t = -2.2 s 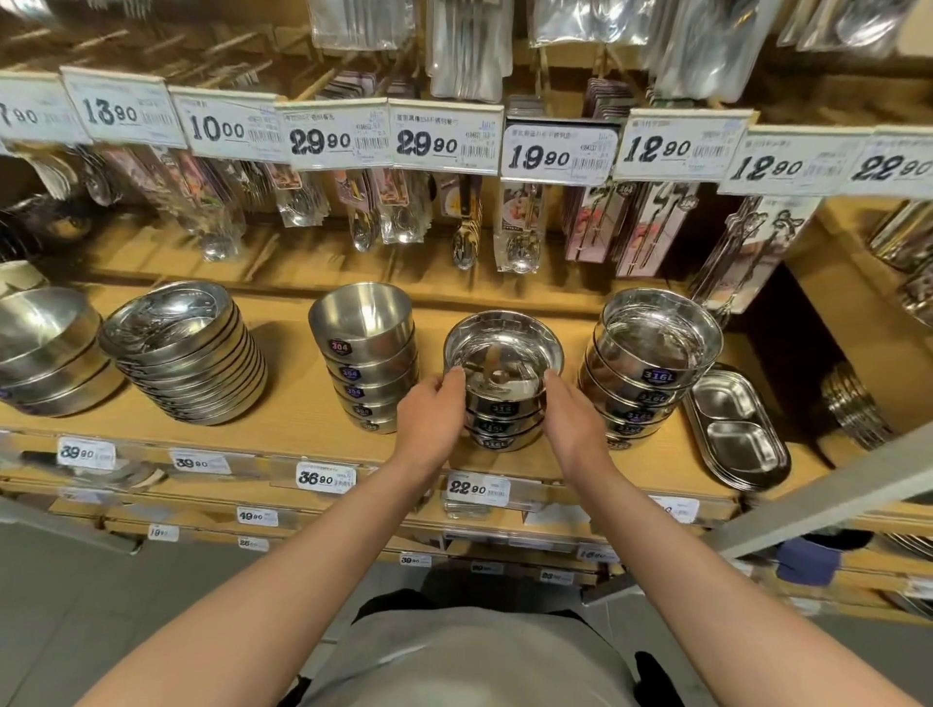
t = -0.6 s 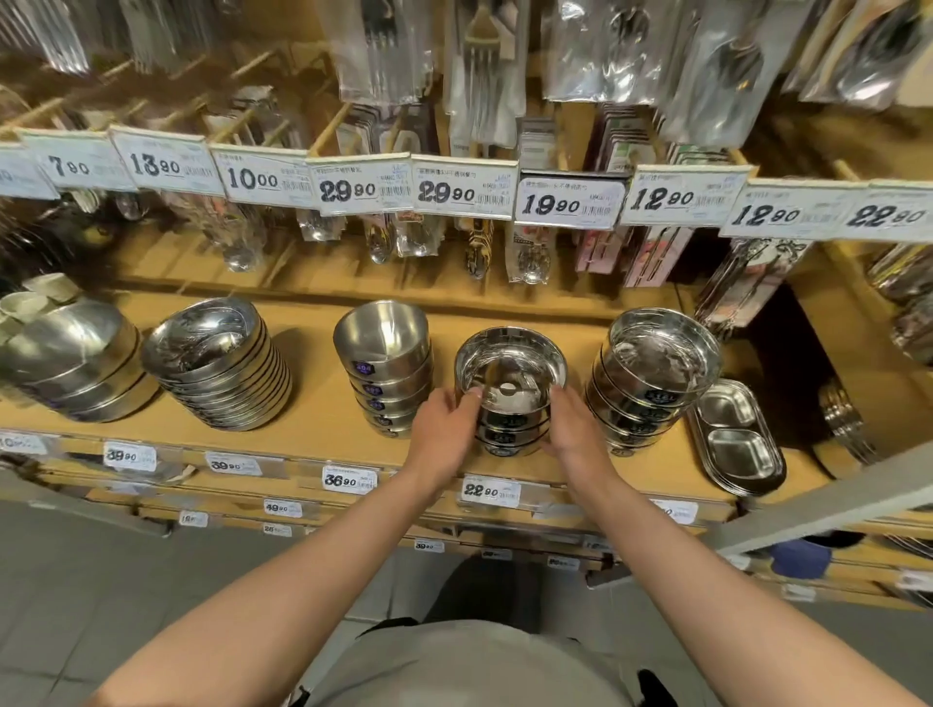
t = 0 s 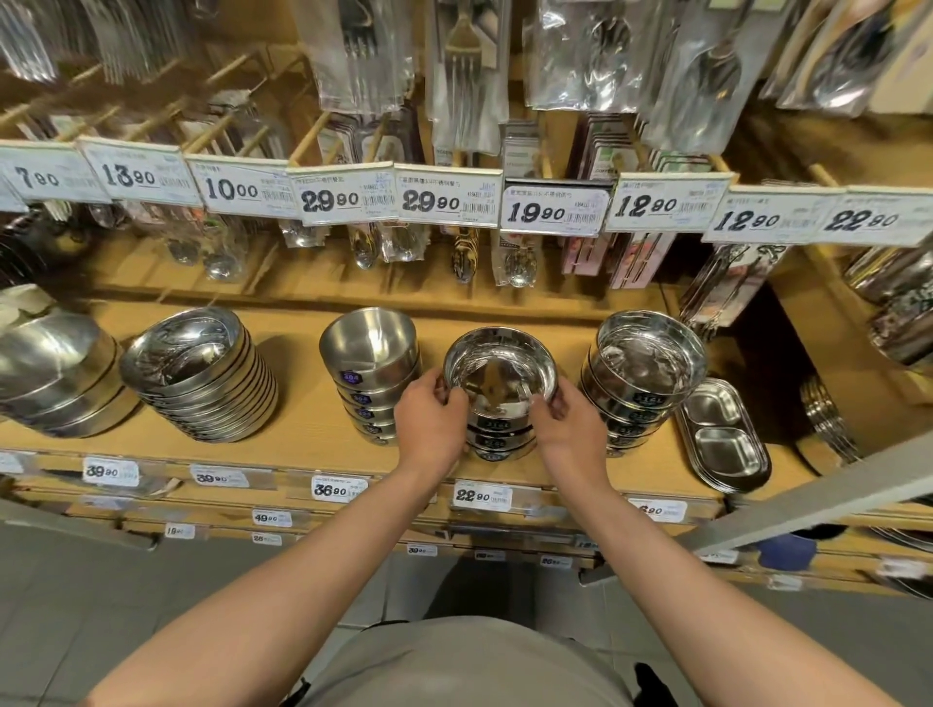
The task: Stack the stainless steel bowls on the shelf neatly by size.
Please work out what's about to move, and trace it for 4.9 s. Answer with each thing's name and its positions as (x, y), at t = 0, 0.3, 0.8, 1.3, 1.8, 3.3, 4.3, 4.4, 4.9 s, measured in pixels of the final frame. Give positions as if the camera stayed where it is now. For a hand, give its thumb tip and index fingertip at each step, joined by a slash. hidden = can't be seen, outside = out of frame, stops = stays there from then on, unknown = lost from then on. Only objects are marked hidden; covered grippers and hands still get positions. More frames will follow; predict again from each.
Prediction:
left hand: (453, 389)/(464, 388) (450, 389)/(460, 378) (454, 382)/(461, 398) (458, 386)/(461, 395) (459, 416)/(460, 434) (442, 435)/(454, 433) (68, 434)/(81, 438) (65, 422)/(80, 427) (135, 357)/(134, 365)
right hand: (535, 395)/(530, 380) (528, 402)/(536, 385) (543, 390)/(543, 383) (542, 392)/(545, 388) (597, 442)/(581, 437) (628, 433)/(613, 438) (315, 421)/(298, 419) (289, 408)/(276, 406) (214, 353)/(248, 352)

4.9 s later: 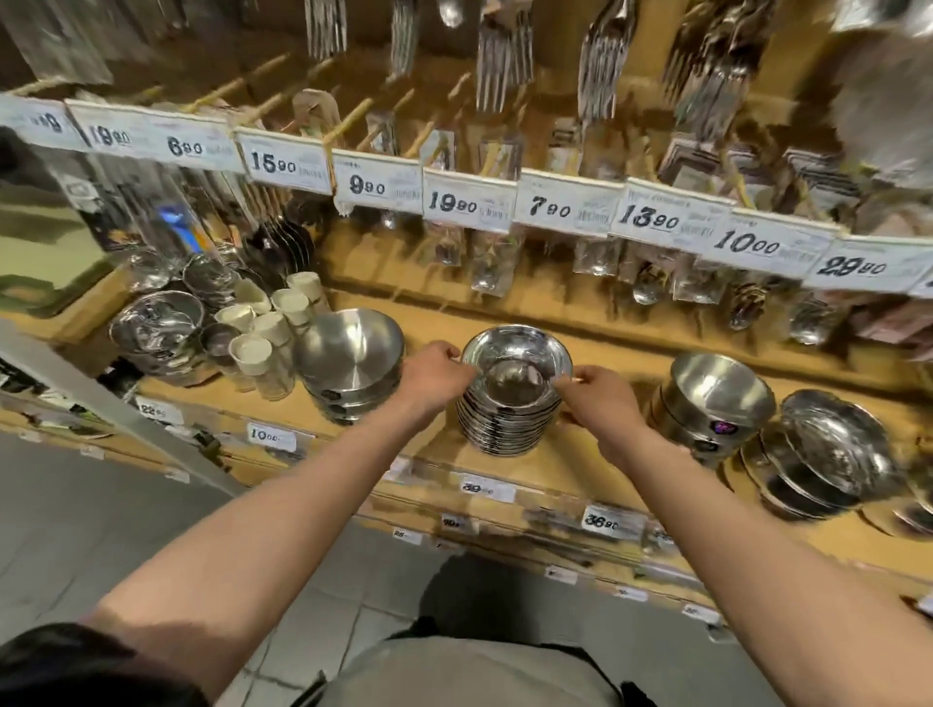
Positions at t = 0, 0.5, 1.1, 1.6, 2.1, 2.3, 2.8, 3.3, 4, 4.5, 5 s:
left hand: (473, 369)/(469, 376) (468, 359)/(460, 365) (471, 360)/(463, 362) (467, 358)/(455, 361) (468, 356)/(461, 366) (469, 359)/(458, 367) (467, 360)/(459, 369) (462, 351)/(485, 371) (442, 386)/(462, 406) (297, 415)/(307, 425) (307, 340)/(335, 344)
right hand: (549, 376)/(558, 376) (550, 391)/(551, 403) (550, 388)/(551, 397) (550, 389)/(550, 397) (551, 387)/(547, 395) (550, 390)/(547, 401) (551, 383)/(550, 390) (571, 390)/(548, 398) (566, 425)/(542, 433) (460, 435)/(452, 434) (399, 336)/(375, 335)

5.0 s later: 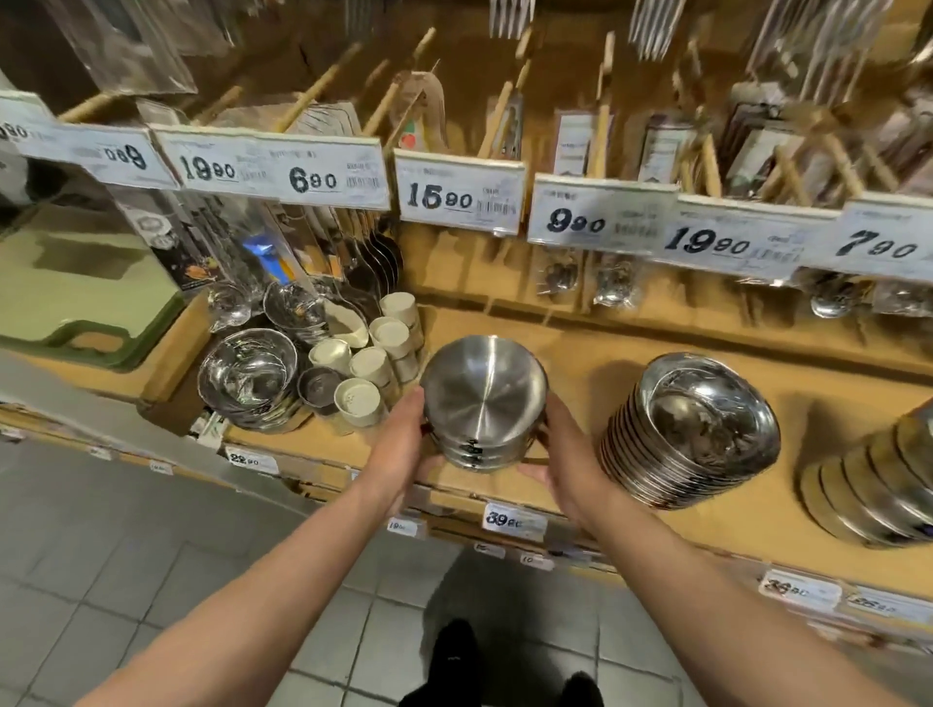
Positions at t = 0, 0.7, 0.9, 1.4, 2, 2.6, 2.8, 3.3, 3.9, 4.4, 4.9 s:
stack of small deep brushed steel bowls: (878, 481) (878, 481) (878, 481) (878, 481) (878, 481) (878, 481) outside (872, 399) (863, 371) (879, 371) (879, 371)
left hand: (425, 388)/(458, 391) (432, 389)/(452, 388) (452, 460)/(465, 463) (749, 539)/(751, 545) (928, 553)/(901, 544) (873, 464)/(838, 445) (901, 451)/(912, 440) (828, 402)/(848, 411) (806, 376)/(843, 369) (859, 502)/(881, 500) outside
right hand: (540, 381)/(513, 382) (560, 403)/(535, 402) (600, 487)/(572, 475) outside outside outside outside (922, 419)/(874, 406) (890, 389)/(859, 383) outside/(930, 570) outside

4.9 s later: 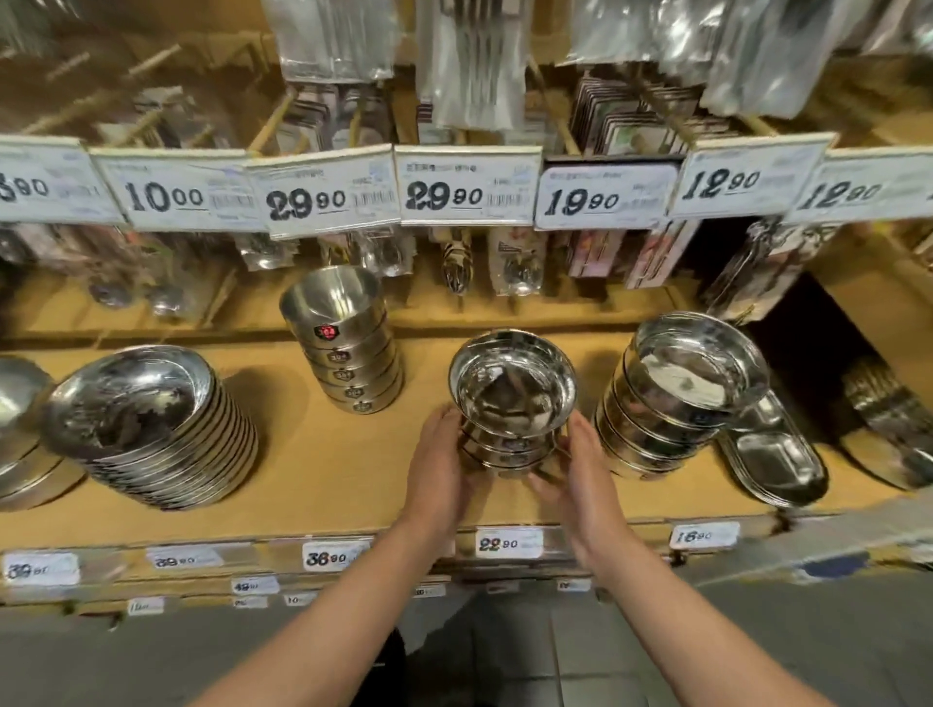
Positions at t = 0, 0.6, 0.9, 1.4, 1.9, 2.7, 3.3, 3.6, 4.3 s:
short stack of three polished steel bowls: (512, 398) (484, 348) stops
tall stack of five polished steel bowls: (681, 392) (681, 392) (681, 392) (671, 393) (583, 420) (380, 414) (370, 407) stops
left hand: (464, 408)/(482, 410) (477, 433)/(496, 439) (588, 406)/(601, 401) (613, 380)/(647, 377) (525, 410)/(551, 406) (325, 424)/(357, 422) (269, 475)/(294, 472) (176, 528)/(211, 518) (44, 429)/(85, 420)
right hand: (566, 412)/(553, 399) (563, 454)/(554, 434) (713, 479)/(697, 467) (713, 401)/(687, 410) (631, 432)/(605, 428) (431, 412)/(411, 407) (444, 481)/(434, 482) (369, 517)/(360, 516) (225, 422)/(259, 413)

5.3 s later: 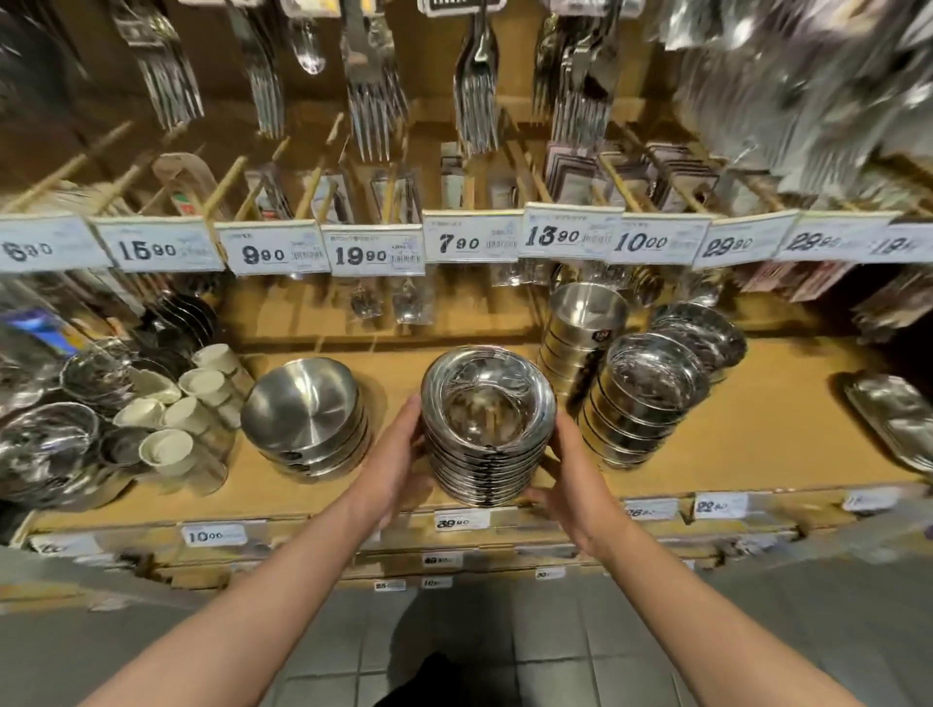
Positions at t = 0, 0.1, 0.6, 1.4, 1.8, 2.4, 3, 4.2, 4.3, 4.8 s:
tall stack of shallow steel dishes: (487, 423) (503, 422) (790, 536) (859, 402) (829, 372) (825, 360) (830, 360) (838, 358) stops
left hand: (422, 389)/(453, 395) (437, 385)/(471, 396) (731, 479)/(732, 464) (826, 355)/(838, 367) (800, 339)/(822, 345) (798, 360)/(820, 364) (803, 354)/(825, 356) (805, 404)/(805, 402) (812, 418)/(803, 412) (811, 450)/(820, 442)
right hand: (547, 403)/(520, 396) (571, 399)/(539, 391) outside/(851, 512) outside/(892, 381) (892, 355)/(840, 359) (874, 360)/(852, 359) (874, 364)/(850, 362) outside/(928, 405) outside outside/(929, 415)

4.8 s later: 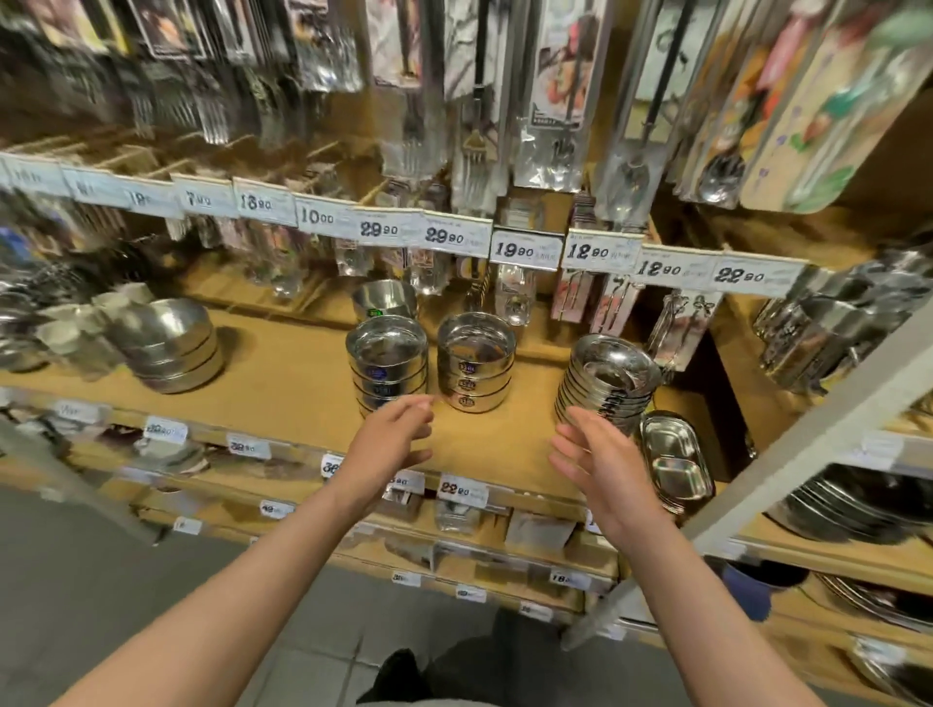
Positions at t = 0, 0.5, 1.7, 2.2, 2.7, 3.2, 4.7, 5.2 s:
short stack of three polished steel bowls: (475, 360) (475, 360) (475, 360) (475, 360) (475, 360) (482, 359) (464, 393) (221, 400)
left hand: (424, 399)/(439, 397) (343, 409)/(356, 404) (254, 381)/(269, 379) (417, 416)/(430, 404) (468, 387)/(435, 363) (477, 400)/(457, 356) (408, 372)/(424, 356) (136, 378)/(192, 364)
right hand: (571, 414)/(564, 408) (511, 428)/(503, 424) (359, 412)/(348, 404) (505, 415)/(496, 405) (520, 357)/(522, 358) (518, 360)/(505, 357) (520, 391)/(509, 381) (289, 391)/(265, 380)

